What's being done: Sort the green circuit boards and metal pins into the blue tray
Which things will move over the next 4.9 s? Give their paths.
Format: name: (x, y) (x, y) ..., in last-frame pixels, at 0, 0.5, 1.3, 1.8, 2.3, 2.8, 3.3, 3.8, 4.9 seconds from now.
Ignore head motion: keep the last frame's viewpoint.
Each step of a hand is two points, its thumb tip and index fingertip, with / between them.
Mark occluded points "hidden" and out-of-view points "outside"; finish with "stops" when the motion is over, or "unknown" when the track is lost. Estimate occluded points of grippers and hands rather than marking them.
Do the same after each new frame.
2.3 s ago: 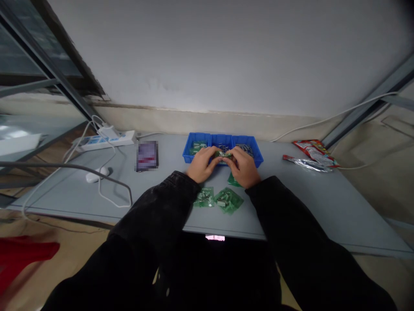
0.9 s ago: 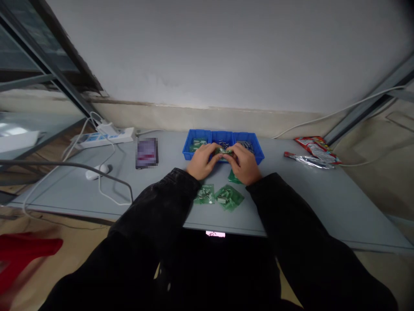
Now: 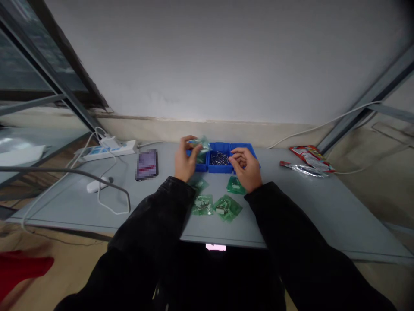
small green bag of metal parts: (200, 145) (199, 155) hidden hidden hidden hidden hidden hidden hidden
small green bag of metal parts: (228, 207) (228, 207) (225, 202) (221, 159) (226, 162) (223, 162) stops
left hand: (200, 147)/(196, 140) (196, 153)/(198, 148) (207, 153)/(209, 154) (220, 165)/(217, 163) (220, 164)/(218, 165) (219, 163)/(217, 164) (219, 163)/(213, 167) (216, 161)/(219, 160) (222, 167)/(220, 165)
right hand: (230, 158)/(231, 154) (214, 187)/(218, 183) (220, 201)/(223, 196) (224, 164)/(226, 165) (224, 164)/(228, 167) (224, 166)/(224, 165) (225, 165)/(228, 168) (226, 166)/(227, 165) (224, 166)/(224, 167)

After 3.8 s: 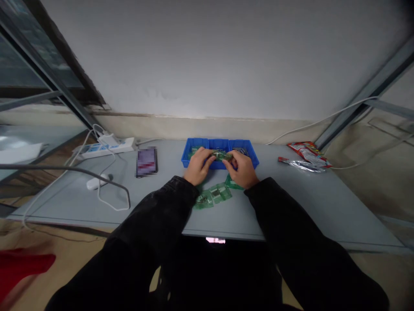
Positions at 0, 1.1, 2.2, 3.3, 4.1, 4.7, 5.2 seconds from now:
left hand: (216, 157)/(218, 156) (221, 163)/(219, 160) stops

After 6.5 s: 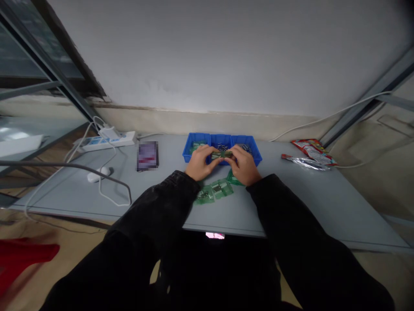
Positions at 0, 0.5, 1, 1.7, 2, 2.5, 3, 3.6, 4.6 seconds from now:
small green bag of metal parts: (221, 155) (221, 154) (220, 152) (222, 153) (222, 157) (222, 150) (199, 139) (200, 148) (195, 145)
small green bag of metal parts: (222, 188) (222, 188) (222, 188) (222, 188) (222, 188) (222, 188) (222, 188) (221, 187) (224, 154)
left hand: (223, 159)/(220, 155) (224, 159)/(220, 155) (223, 158)/(219, 149) (223, 157)/(220, 160) (224, 158)/(222, 159) (219, 151)/(216, 146) (194, 133)/(193, 130) (202, 145)/(201, 148) (220, 154)/(221, 152)
right hand: (226, 157)/(225, 158) (226, 158)/(225, 158) (226, 157)/(229, 161) (224, 157)/(225, 154) (226, 156)/(227, 157) (225, 155)/(231, 148) (229, 151)/(230, 152) (219, 193)/(218, 180) (225, 156)/(226, 154)

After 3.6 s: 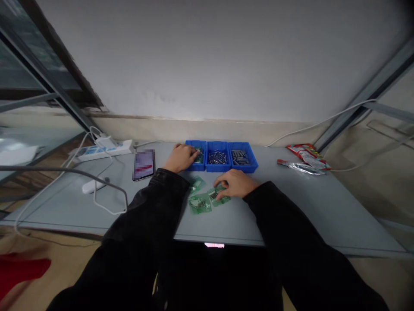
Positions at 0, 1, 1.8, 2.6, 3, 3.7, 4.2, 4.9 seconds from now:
small green bag of metal parts: (219, 195) (220, 162) stops
left hand: (199, 153)/(198, 155) (217, 162)/(217, 160) (219, 164)/(217, 163) (219, 166)/(214, 169) (220, 169)/(221, 164) (221, 168)/(216, 166) (221, 170)/(217, 167) (220, 167)/(219, 165)
right hand: (217, 202)/(216, 188) (222, 164)/(222, 162) (223, 164)/(223, 165) (220, 166)/(221, 164) (220, 165)/(225, 170) (223, 163)/(226, 169) (222, 165)/(222, 171) (221, 166)/(227, 170)

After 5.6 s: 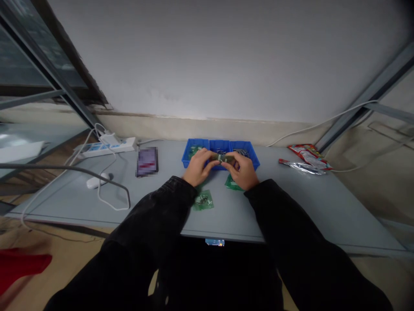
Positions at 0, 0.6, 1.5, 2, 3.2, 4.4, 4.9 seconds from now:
small green bag of metal parts: (223, 159) (221, 157) (221, 159) (196, 148) (196, 153) stops
small green bag of metal parts: (233, 184) (233, 184) (233, 184) (233, 184) (228, 179) (225, 163) (224, 162)
left hand: (220, 161)/(217, 162) (218, 160)/(214, 153) (220, 162)/(220, 160) (191, 143)/(191, 140) (198, 153)/(199, 152) (221, 163)/(219, 164) (222, 164)/(221, 164)
right hand: (222, 163)/(224, 159) (227, 160)/(229, 150) (223, 162)/(222, 161) (221, 165)/(223, 169) (224, 188)/(223, 178) (222, 165)/(220, 162) (220, 168)/(220, 164)

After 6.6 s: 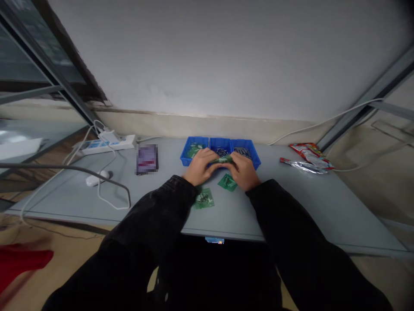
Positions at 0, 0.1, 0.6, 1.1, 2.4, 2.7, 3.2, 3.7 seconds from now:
small green bag of metal parts: (223, 159) (223, 160) (221, 162) (222, 161) (221, 155) (221, 157) (221, 156) (192, 138)
left hand: (223, 164)/(221, 163) (224, 164)/(223, 161) (226, 169)/(221, 165) (224, 164)/(223, 160) (219, 160)/(217, 159) (221, 161)/(218, 160) (220, 159)/(218, 161) (191, 140)/(187, 132)

